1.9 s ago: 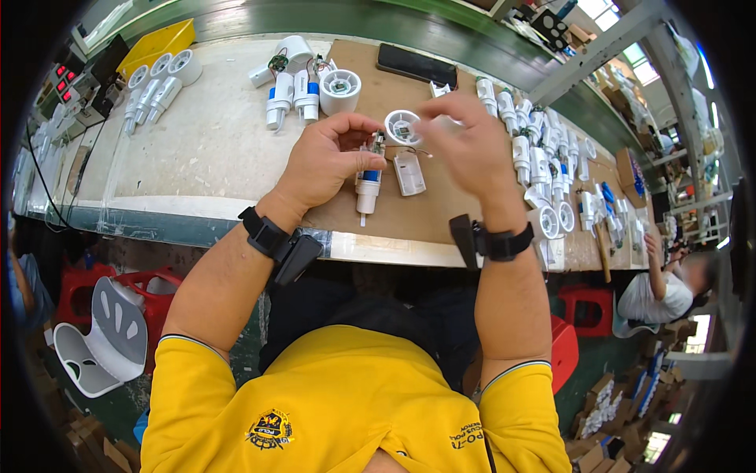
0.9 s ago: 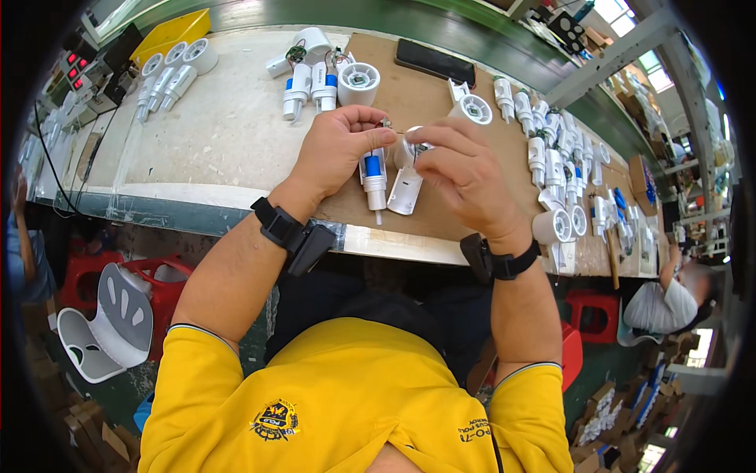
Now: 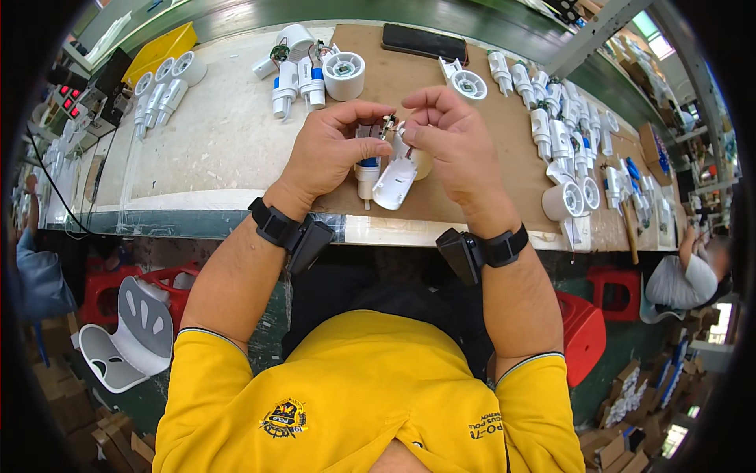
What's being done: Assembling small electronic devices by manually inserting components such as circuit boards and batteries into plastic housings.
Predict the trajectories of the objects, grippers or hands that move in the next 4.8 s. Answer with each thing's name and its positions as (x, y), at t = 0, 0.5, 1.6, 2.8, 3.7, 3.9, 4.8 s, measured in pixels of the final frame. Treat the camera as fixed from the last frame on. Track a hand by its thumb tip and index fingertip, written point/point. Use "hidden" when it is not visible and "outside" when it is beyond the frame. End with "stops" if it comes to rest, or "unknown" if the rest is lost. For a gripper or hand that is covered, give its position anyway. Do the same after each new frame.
white fan handle with blue battery and circuit board: (367, 175) (367, 178) (368, 181) (384, 48) (370, 47) stops
round white fan head with half shell: (410, 168) (411, 167) (407, 172) (401, 59) stops
white fan handle with blue battery and circuit board: (522, 83) (522, 83) (522, 83) hidden (428, 138) (401, 152) (399, 165)
round white fan head with half shell: (465, 85) (465, 85) (465, 85) (465, 85) (472, 155) (466, 155) (454, 174)
left hand: (389, 149)/(391, 114) (391, 156)/(397, 122) (391, 158)/(395, 126) (373, 24)/(383, 9) (415, 89)/(433, 94) (397, 93)/(413, 107) (410, 121)/(427, 116)
right hand: (406, 129)/(401, 105) (403, 132)/(404, 104) (400, 135)/(410, 122) (494, 76)/(511, 82) (492, 108)/(498, 108) (476, 101)/(476, 100) (444, 127)/(439, 128)

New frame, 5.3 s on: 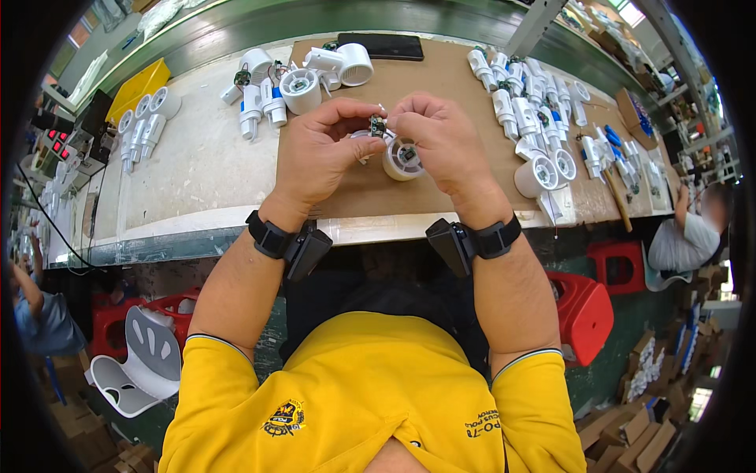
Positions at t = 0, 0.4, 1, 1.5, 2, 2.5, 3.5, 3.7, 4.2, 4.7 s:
white fan handle with blue battery and circuit board: (360, 145) (357, 143) (358, 143) (353, 141) (343, 139) (339, 154) (351, 161) (355, 165) stops
left hand: (378, 140)/(378, 109) (378, 144)/(378, 116) (376, 139)/(377, 115) (366, 112)/(366, 92) (363, 101)/(366, 92) (356, 112)/(363, 104) (359, 121)/(367, 105) (367, 125)/(372, 107) (372, 128)/(376, 112) (372, 128)/(378, 111)
right hand: (392, 117)/(389, 122) (391, 119)/(389, 124) (392, 121)/(391, 123) (411, 137)/(403, 126) (395, 138)/(381, 132) (392, 133)/(387, 121) (380, 120)/(381, 120) (384, 119)/(385, 119) (387, 120)/(386, 118) (383, 117)/(381, 107)

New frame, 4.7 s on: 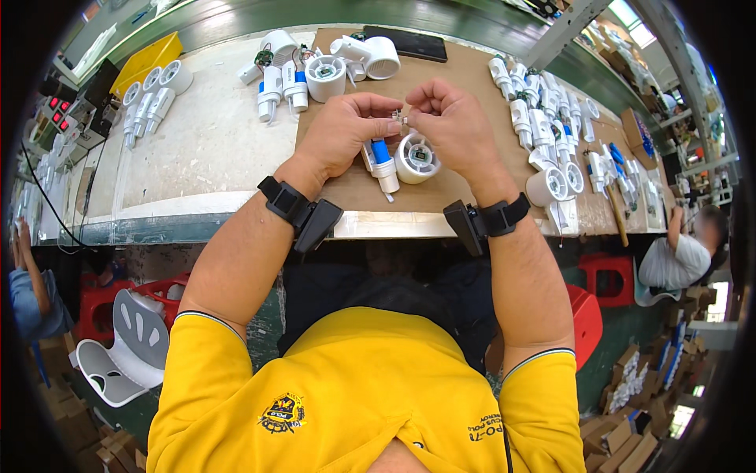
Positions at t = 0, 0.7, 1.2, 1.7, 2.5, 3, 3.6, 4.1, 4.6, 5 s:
white fan handle with blue battery and circuit board: (382, 161) (381, 163) (379, 164) (376, 169) (248, 146) (229, 130) (239, 132) stops
round white fan head with half shell: (417, 157) (418, 159) (414, 161) (412, 169) (280, 138) (247, 104) (258, 104) stops
white fan handle with blue battery and circuit board: (501, 77) (501, 77) (501, 77) (501, 77) (501, 77) (501, 77) (468, 89) (420, 157) (408, 158) (407, 161)
round white fan head with half shell: (548, 188) (548, 188) (548, 188) (548, 188) (548, 188) (548, 188) (548, 188) (548, 188) (533, 174) (507, 169)
left hand: (397, 123)/(402, 107) (399, 126)/(403, 111) (399, 123)/(400, 111) (399, 134)/(400, 120) (250, 113)/(260, 95) (215, 89)/(223, 82) (349, 98)/(354, 99) (431, 103)/(438, 116) (432, 104)/(440, 113) (429, 109)/(439, 114)
right hand: (409, 114)/(408, 104) (410, 118)/(409, 112) (408, 116)/(410, 114) (409, 126)/(412, 125) (365, 192)/(386, 129) (478, 102)/(494, 88) (466, 102)/(476, 100) (545, 206)/(564, 194) (521, 206)/(525, 196) (484, 158)/(488, 152)

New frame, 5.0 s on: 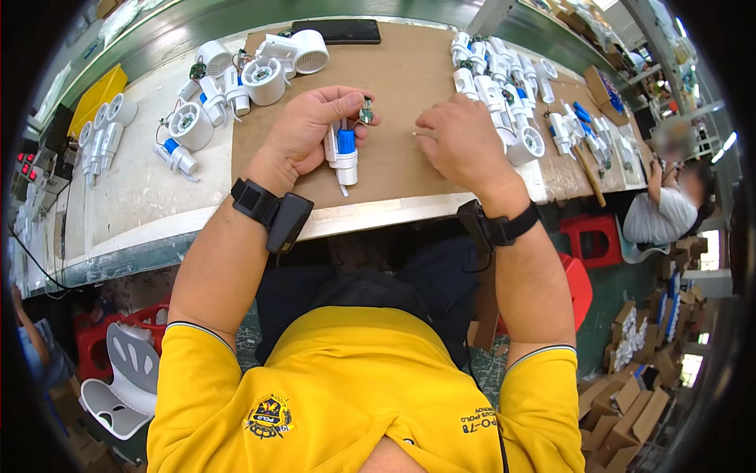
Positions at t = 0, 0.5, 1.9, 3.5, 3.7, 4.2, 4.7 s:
round white fan head with half shell: (455, 142) (416, 143) (432, 147) (417, 165) (410, 165) (389, 151) (398, 151)
left hand: (359, 94)/(373, 97) (366, 109)/(378, 100) (364, 102)/(370, 94) (355, 102)/(364, 92) (356, 106)/(365, 96) (347, 103)/(349, 95) (356, 106)/(362, 99)
right hand: (429, 135)/(432, 127) (402, 113)/(404, 121) (429, 116)/(421, 112) (403, 140)/(395, 134) (399, 141)/(392, 135) (388, 139)/(378, 136) (379, 118)/(374, 112)

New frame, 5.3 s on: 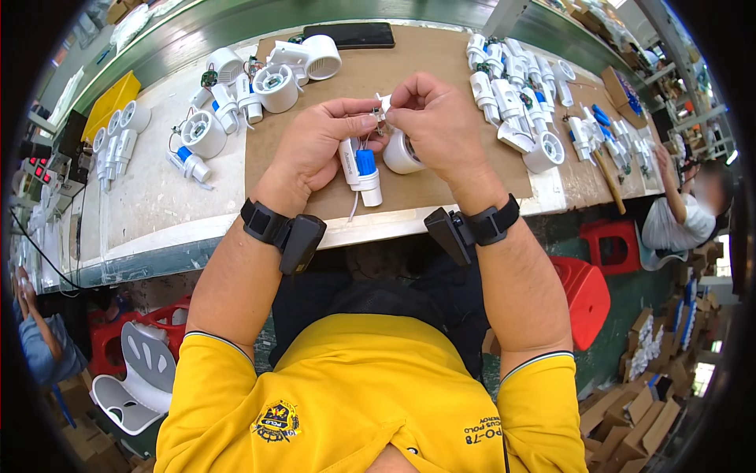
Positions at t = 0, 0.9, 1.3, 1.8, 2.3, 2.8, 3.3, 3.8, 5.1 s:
white fan handle with blue battery and circuit board: (361, 171) (362, 173) (362, 173) (367, 177) (369, 170) (371, 171) (369, 171) (373, 176) (316, 198)
round white fan head with half shell: (402, 151) (398, 153) (393, 154) (391, 160) (404, 153) (399, 156) (405, 158) (407, 160) (350, 171)
left hand: (370, 114)/(380, 105) (372, 116)/(380, 109) (373, 116)/(381, 111) (378, 120)/(382, 117) (373, 116)/(380, 110) (373, 116)/(380, 109) (376, 117)/(383, 112) (381, 123)/(389, 116) (314, 170)/(319, 139)
right hand: (390, 114)/(393, 107) (392, 116)/(393, 114) (392, 117)/(392, 116) (388, 121)/(387, 123) (398, 138)/(398, 112) (381, 148)/(380, 123) (393, 122)/(395, 125) (393, 127)/(395, 132) (344, 195)/(356, 139)

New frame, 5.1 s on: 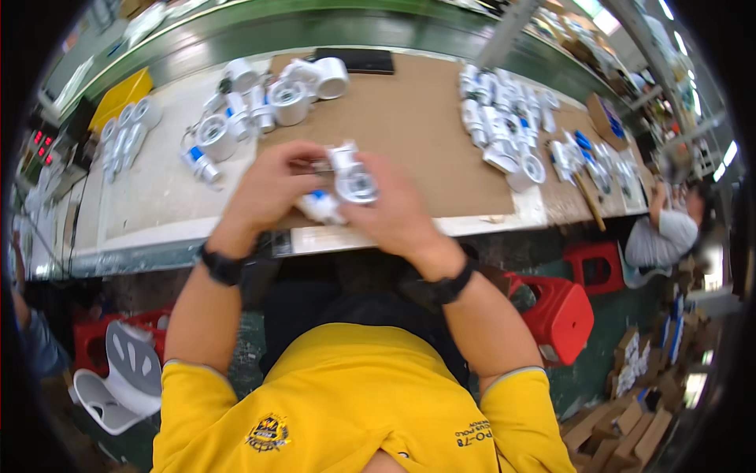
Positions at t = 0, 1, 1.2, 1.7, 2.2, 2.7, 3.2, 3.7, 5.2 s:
white fan handle with blue battery and circuit board: (319, 206) (247, 175) stops
round white fan head with half shell: (354, 181) (282, 181) stops
round white fan head with half shell: (524, 170) (504, 199) (494, 195) (492, 182) (480, 194) (478, 187) (473, 182) (467, 181) (442, 162)
white fan handle with blue battery and circuit board: (474, 121) (474, 121) (471, 127) (462, 131) (413, 143) (404, 160) (406, 165) (405, 169) (389, 168)
left hand: (318, 181)/(325, 153) (441, 131)/(438, 120) (470, 115)/(468, 98) (449, 112)/(437, 103) (422, 101)/(422, 97) (418, 115)/(431, 115) (425, 123)/(436, 122) (428, 126)/(441, 132) (413, 125)/(417, 123)
right hand: (345, 205)/(358, 155) (491, 201)/(508, 182) (481, 203)/(496, 182) (471, 183)/(483, 170) (455, 148)/(458, 147) (456, 137)/(456, 137) (452, 137)/(451, 138) (452, 143)/(452, 142) (449, 155)/(445, 147)

